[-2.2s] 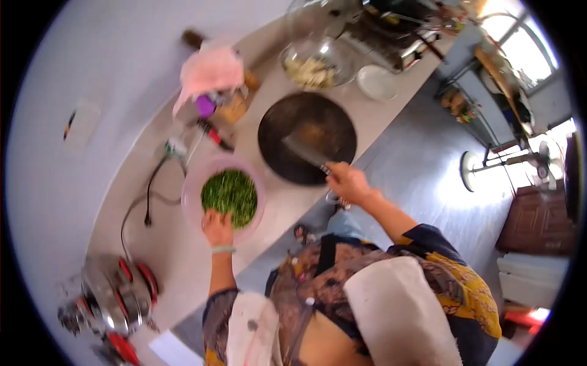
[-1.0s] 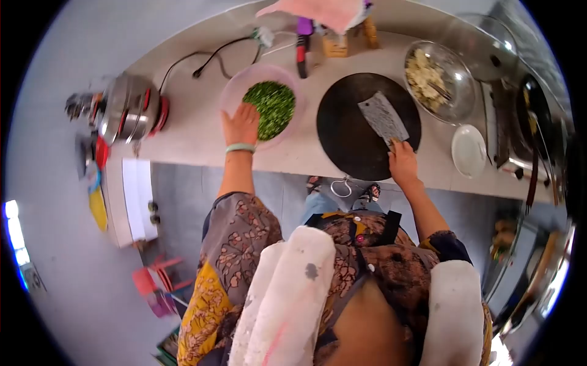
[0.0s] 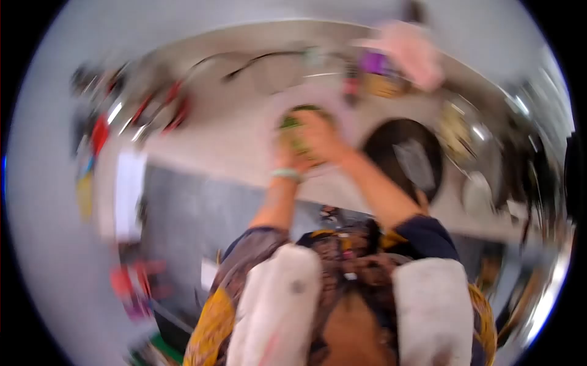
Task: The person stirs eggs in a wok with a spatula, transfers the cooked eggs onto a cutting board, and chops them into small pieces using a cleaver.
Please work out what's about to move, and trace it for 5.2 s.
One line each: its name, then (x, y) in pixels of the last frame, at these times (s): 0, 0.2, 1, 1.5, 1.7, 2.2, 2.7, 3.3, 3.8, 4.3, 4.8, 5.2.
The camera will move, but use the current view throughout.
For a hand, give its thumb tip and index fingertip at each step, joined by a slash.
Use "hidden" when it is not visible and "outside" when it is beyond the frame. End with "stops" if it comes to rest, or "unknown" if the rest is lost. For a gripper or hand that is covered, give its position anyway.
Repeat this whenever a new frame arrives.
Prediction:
metal spatula with wooden handle: (539, 201) (539, 201) (539, 201) (539, 202) (539, 202) (554, 216) (542, 208) stops
yellow scrambled eggs: (530, 168) (530, 168) (530, 168) (530, 168) (530, 168) (540, 181) (532, 170) (528, 167) stops
left hand: (286, 132)/(310, 131) (284, 125)/(311, 126) (361, 177)/(362, 174) (470, 176)/(468, 171) (472, 181)/(472, 177) (453, 192)/(453, 188) (439, 192)/(439, 189) (448, 196)/(446, 193) unknown
right hand: (296, 127)/(294, 117) (308, 146)/(306, 133) (550, 242)/(554, 237) (537, 239)/(545, 228) (540, 235)/(544, 228) (557, 239)/(557, 239) (545, 230)/(541, 235) unknown

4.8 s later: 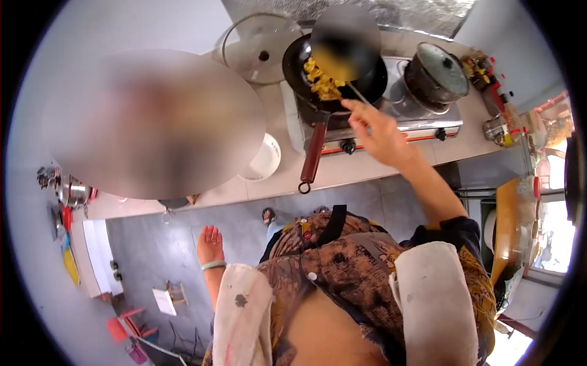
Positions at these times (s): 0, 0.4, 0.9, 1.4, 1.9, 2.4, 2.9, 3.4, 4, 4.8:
metal spatula with wooden handle: (360, 95) (360, 95) (360, 95) (360, 95) (360, 95) (360, 95) (360, 95) (360, 95) (360, 95) (370, 102)
left hand: (201, 229)/(206, 224) (213, 174)/(209, 157) (144, 170)/(152, 170) (91, 187)/(98, 186) (120, 169)/(116, 169) (123, 181)/(115, 179) (161, 213)/(155, 209) (188, 220)/(184, 216) (188, 218)/(184, 213) (199, 223)/(195, 219)
right hand: (358, 119)/(350, 100) (262, 161)/(240, 145) (155, 185)/(150, 178) (155, 172)/(152, 162) (203, 183)/(204, 174) (228, 182)/(230, 170) (239, 226)/(222, 226) (184, 234)/(186, 224) (301, 251)/(292, 234) (395, 131)/(387, 116)

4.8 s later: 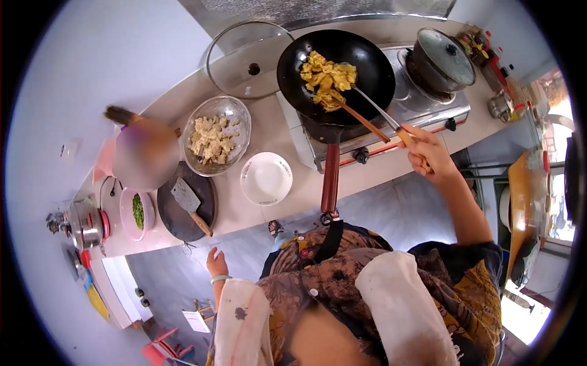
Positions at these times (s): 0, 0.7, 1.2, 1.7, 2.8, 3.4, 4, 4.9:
cleaver with wooden handle: (189, 202) (189, 202) (186, 201) (173, 222) stops
metal spatula with wooden handle: (381, 110) (383, 109) (239, 175) (201, 211) (232, 152) (399, 82) (366, 76) (403, 104)
pair of wooden chopsticks: (360, 119) (360, 119) (360, 119) (360, 119) (360, 119) (360, 119) (356, 114) (278, 154)
yellow scrambled eggs: (327, 79) (323, 72) (193, 143) (177, 193) stops
left hand: (220, 252)/(215, 248) (219, 249)/(214, 244) (206, 224)/(196, 226) (185, 246)/(184, 247) (184, 237)/(183, 242) (248, 186)/(249, 179) (365, 114)/(373, 125) (276, 165)/(289, 161)
right hand: (413, 146)/(402, 128) (426, 183)/(417, 150) (258, 242)/(254, 206) (210, 245)/(204, 225) (235, 247)/(228, 209) (391, 142)/(399, 145) (379, 139)/(385, 137) (447, 104)/(435, 96)

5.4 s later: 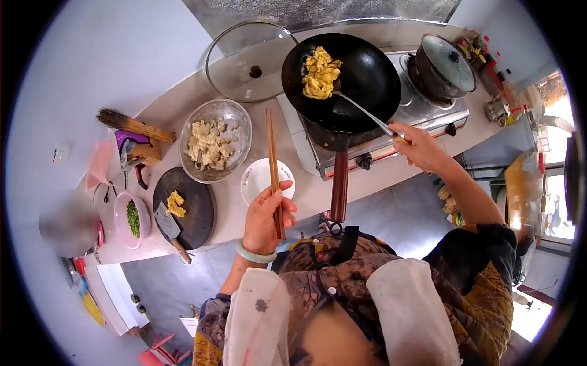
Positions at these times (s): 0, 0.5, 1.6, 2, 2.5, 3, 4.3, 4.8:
metal spatula with wooden handle: (371, 116) (386, 125) (192, 216) (187, 223) (183, 222) (197, 213) (332, 111) (381, 72)
pair of wooden chopsticks: (274, 174) (273, 180) (176, 256) (182, 243) (192, 226) (196, 227) (178, 240) (195, 234)
yellow scrambled eggs: (320, 75) (330, 81) (169, 195) (174, 205) (178, 210) stops
left hand: (276, 192)/(289, 185) (277, 197)/(289, 190) (174, 268)/(180, 261) (183, 260)/(189, 255) (192, 242)/(197, 238) (197, 246)/(202, 243) (178, 244)/(183, 243) (201, 247)/(207, 246)
right hand: (399, 145)/(393, 129) (419, 167)/(413, 147) (227, 237)/(218, 221) (215, 234)/(203, 225) (212, 233)/(200, 224) (237, 234)/(221, 223) (371, 190)/(378, 177) (424, 91)/(426, 90)

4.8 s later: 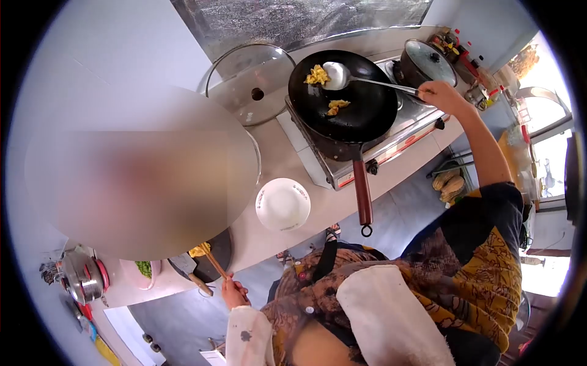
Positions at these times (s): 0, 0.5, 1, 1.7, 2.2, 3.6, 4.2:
metal spatula with wooden handle: (381, 83) (369, 112) (383, 116) (227, 234) (200, 249) (380, 115) (371, 105)
pair of wooden chopsticks: (216, 264) (221, 253) (215, 255) (199, 289) (195, 273) (229, 256) (239, 255)
left hand: (226, 276)/(232, 274) (235, 269)/(240, 266) (229, 270)/(233, 268) (213, 301)/(218, 297) (205, 288)/(209, 284) (243, 273)/(248, 269) (253, 272)/(258, 269)
right hand: (421, 96)/(421, 94) (413, 127)/(411, 132) (434, 150)/(428, 149) (269, 236)/(271, 232) (230, 249)/(226, 240) (420, 125)/(424, 128) (406, 125)/(406, 124)

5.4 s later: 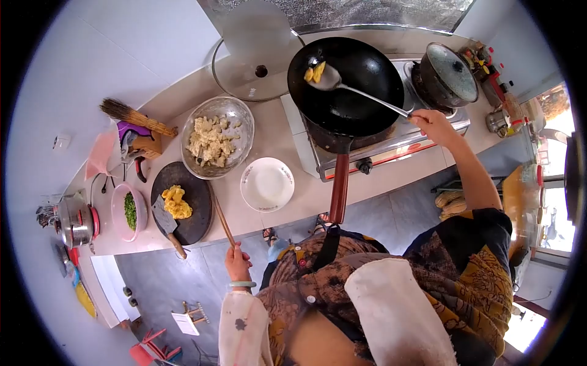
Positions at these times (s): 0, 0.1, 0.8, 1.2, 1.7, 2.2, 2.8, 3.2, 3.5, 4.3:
metal spatula with wooden handle: (374, 98) (368, 97) (375, 95) (282, 172) (205, 203) (196, 203) (251, 162) (356, 116) (359, 114) (350, 122)
pair of wooden chopsticks: (224, 221) (223, 224) (228, 226) (194, 228) (184, 224) (186, 217) (187, 217) (184, 226) (185, 228) (171, 229)
left hand: (237, 245)/(241, 243) (236, 247)/(241, 246) (238, 245)/(243, 243) (207, 247)/(212, 242) (187, 245)/(189, 241) (188, 236)/(192, 233) (188, 238)/(193, 235) (190, 249)/(194, 246) (192, 252)/(196, 248) (178, 252)/(181, 248)
right hand: (413, 120)/(413, 122) (409, 119)/(408, 120) (430, 123)/(426, 119) (345, 185)/(343, 178) (214, 209)/(223, 203) (202, 214)/(209, 208) (293, 232)/(298, 219) (381, 162)/(381, 159) (381, 151)/(385, 152) (245, 85)/(254, 89)

